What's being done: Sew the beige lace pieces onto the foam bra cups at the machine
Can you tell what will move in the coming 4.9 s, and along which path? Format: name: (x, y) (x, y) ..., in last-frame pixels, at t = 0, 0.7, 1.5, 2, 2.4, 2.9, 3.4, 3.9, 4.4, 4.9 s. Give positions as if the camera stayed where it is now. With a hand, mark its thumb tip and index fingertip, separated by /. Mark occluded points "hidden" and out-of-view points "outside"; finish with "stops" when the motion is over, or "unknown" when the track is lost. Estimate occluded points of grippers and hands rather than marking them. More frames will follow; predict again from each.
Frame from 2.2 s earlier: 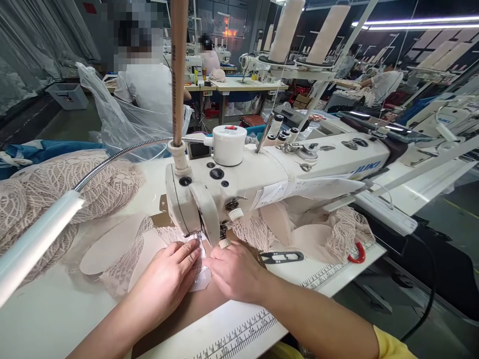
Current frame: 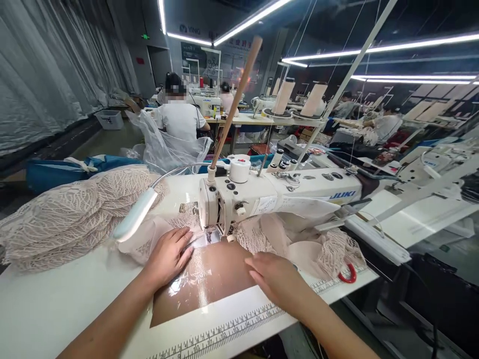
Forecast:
black thread snips: hidden hidden (217, 267) (209, 271) (207, 271) (211, 266) (212, 269) (216, 266) (209, 274) (218, 261)
foam bra cup with beige lace: (166, 231) (190, 295) (193, 313) (190, 319) (193, 327) (194, 317) (201, 317) (201, 321) stops
foam bra cup with beige lace: (135, 239) (135, 239) (135, 239) (135, 239) (135, 239) (135, 239) (135, 239) (135, 239) (135, 239) (149, 244)
left hand: (191, 246)/(194, 234) (185, 275)/(190, 252) (197, 274)/(196, 286) (200, 278)/(175, 288) (198, 288)/(192, 294) (182, 279)/(189, 263) (188, 289)/(191, 287) (196, 274)/(197, 285) (199, 279)/(195, 294) (181, 261)/(175, 263)
right hand: (256, 271)/(249, 271) (281, 277)/(267, 271) (213, 273)/(205, 263) (203, 275)/(195, 275) (200, 279)/(198, 272) (200, 277)/(203, 272) (204, 279)/(202, 282) (211, 273)/(204, 265) (200, 282)/(196, 278) (207, 268)/(203, 257)

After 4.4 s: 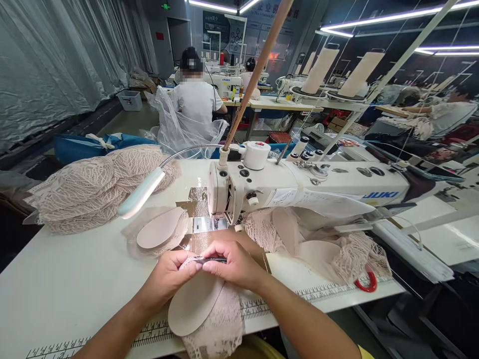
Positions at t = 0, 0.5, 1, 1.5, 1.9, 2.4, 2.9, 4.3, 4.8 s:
black thread snips: (213, 260) (223, 248) (225, 256) (206, 247) (207, 245) (211, 251) (207, 252) (210, 249) (206, 245)
foam bra cup with beige lace: (202, 304) (205, 305) (235, 302) (232, 300) (228, 295) (232, 298) stops
foam bra cup with beige lace: (159, 230) (157, 226) (167, 281) (164, 285) (166, 289) (170, 285) (174, 285) (173, 274) (175, 275)
left hand: (203, 263)/(198, 276) (186, 243)/(181, 244) (180, 234)/(179, 238) (180, 248)/(187, 233) (199, 254)/(193, 260) (199, 255)/(191, 264) (200, 259)/(193, 266) (198, 250)/(186, 261) (200, 251)/(190, 264)
right hand: (204, 266)/(200, 261) (212, 254)/(208, 242) (225, 260)/(222, 264) (199, 256)/(214, 259) (203, 250)/(198, 246) (204, 257)/(201, 251) (200, 256)/(198, 245) (202, 254)/(198, 248) (199, 254)/(198, 243)

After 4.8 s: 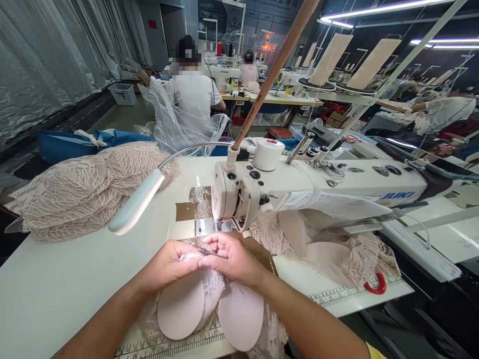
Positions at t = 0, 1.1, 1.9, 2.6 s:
black thread snips: (210, 252) (205, 254) (265, 270) hidden
foam bra cup with beige lace: (245, 317) (245, 317) (242, 330) (84, 174)
foam bra cup with beige lace: (182, 304) (186, 308) (176, 316) outside
left hand: (205, 260)/(194, 273) (207, 262)/(187, 273) (192, 281)/(193, 275) outside
right hand: (203, 263)/(202, 249) (206, 257)/(205, 258) (255, 273)/(260, 280) (123, 197)/(108, 188)

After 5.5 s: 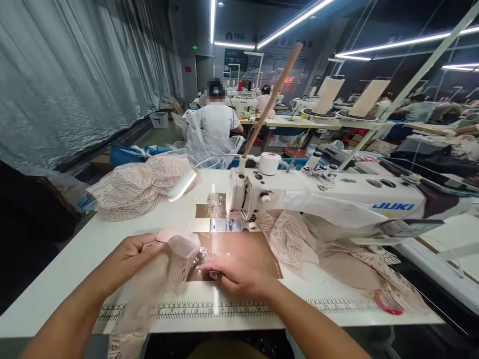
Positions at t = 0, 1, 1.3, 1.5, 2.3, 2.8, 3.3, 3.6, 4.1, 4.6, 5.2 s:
black thread snips: (210, 271) (193, 263) (197, 263) (215, 265) (253, 258) (278, 265) stops
foam bra cup with lace and mesh: hidden (158, 313) (166, 308) (171, 308) (199, 314) (251, 313) (230, 309) (217, 307) (227, 329) (228, 307) (220, 313)
foam bra cup with lace and mesh: hidden (185, 250) (185, 250) (185, 250) (185, 250) (187, 273) (132, 256) stops
right hand: (216, 271)/(201, 271) (186, 271)/(186, 283) (196, 268)/(186, 269) (208, 266)/(198, 255) (250, 260)/(245, 253) (268, 304)/(258, 289) unknown

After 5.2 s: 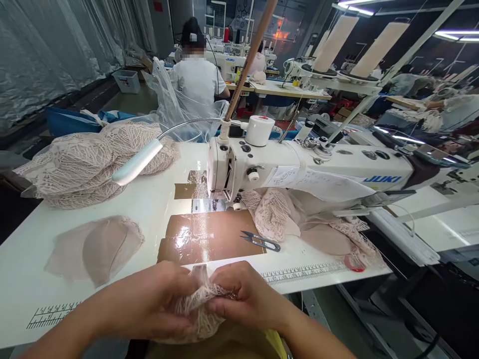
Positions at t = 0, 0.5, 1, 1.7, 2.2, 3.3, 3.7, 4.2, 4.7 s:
foam bra cup with lace and mesh: (201, 304) (205, 267) (210, 273) (193, 298) (197, 296) (185, 201) (188, 216) (196, 230) (197, 223)
left hand: (185, 324)/(185, 321) (184, 285)/(206, 277) unknown
right hand: (210, 307)/(236, 304) (221, 270)/(225, 275) (214, 276)/(216, 269) (197, 277)/(204, 284) (202, 272)/(202, 261) (236, 225)/(230, 228) (227, 230)/(219, 231) (222, 223)/(219, 227) (224, 219)/(216, 217)

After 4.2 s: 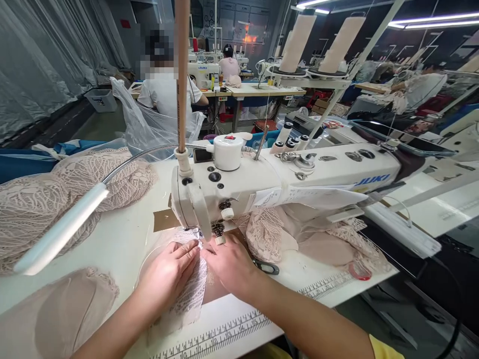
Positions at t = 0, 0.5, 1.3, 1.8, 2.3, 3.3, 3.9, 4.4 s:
foam bra cup with lace and mesh: (178, 274) (179, 264) (175, 256) (147, 264) (132, 276) (22, 322) (24, 337) (24, 337)
foam bra cup with lace and mesh: (64, 317) (64, 317) (64, 317) (64, 317) (50, 356) (347, 300) (196, 335) outside
left hand: (196, 258)/(204, 253) (197, 243)/(198, 250) (191, 240)/(194, 244) (166, 252)/(170, 231) outside/(5, 356) (125, 332)/(117, 281) outside/(171, 341) outside/(176, 343)
right hand: (210, 254)/(207, 258) (212, 248)/(204, 246) (222, 249)/(203, 240) (216, 249)/(203, 242) (192, 298)/(184, 283) outside (196, 352)/(204, 356) outside/(204, 347)

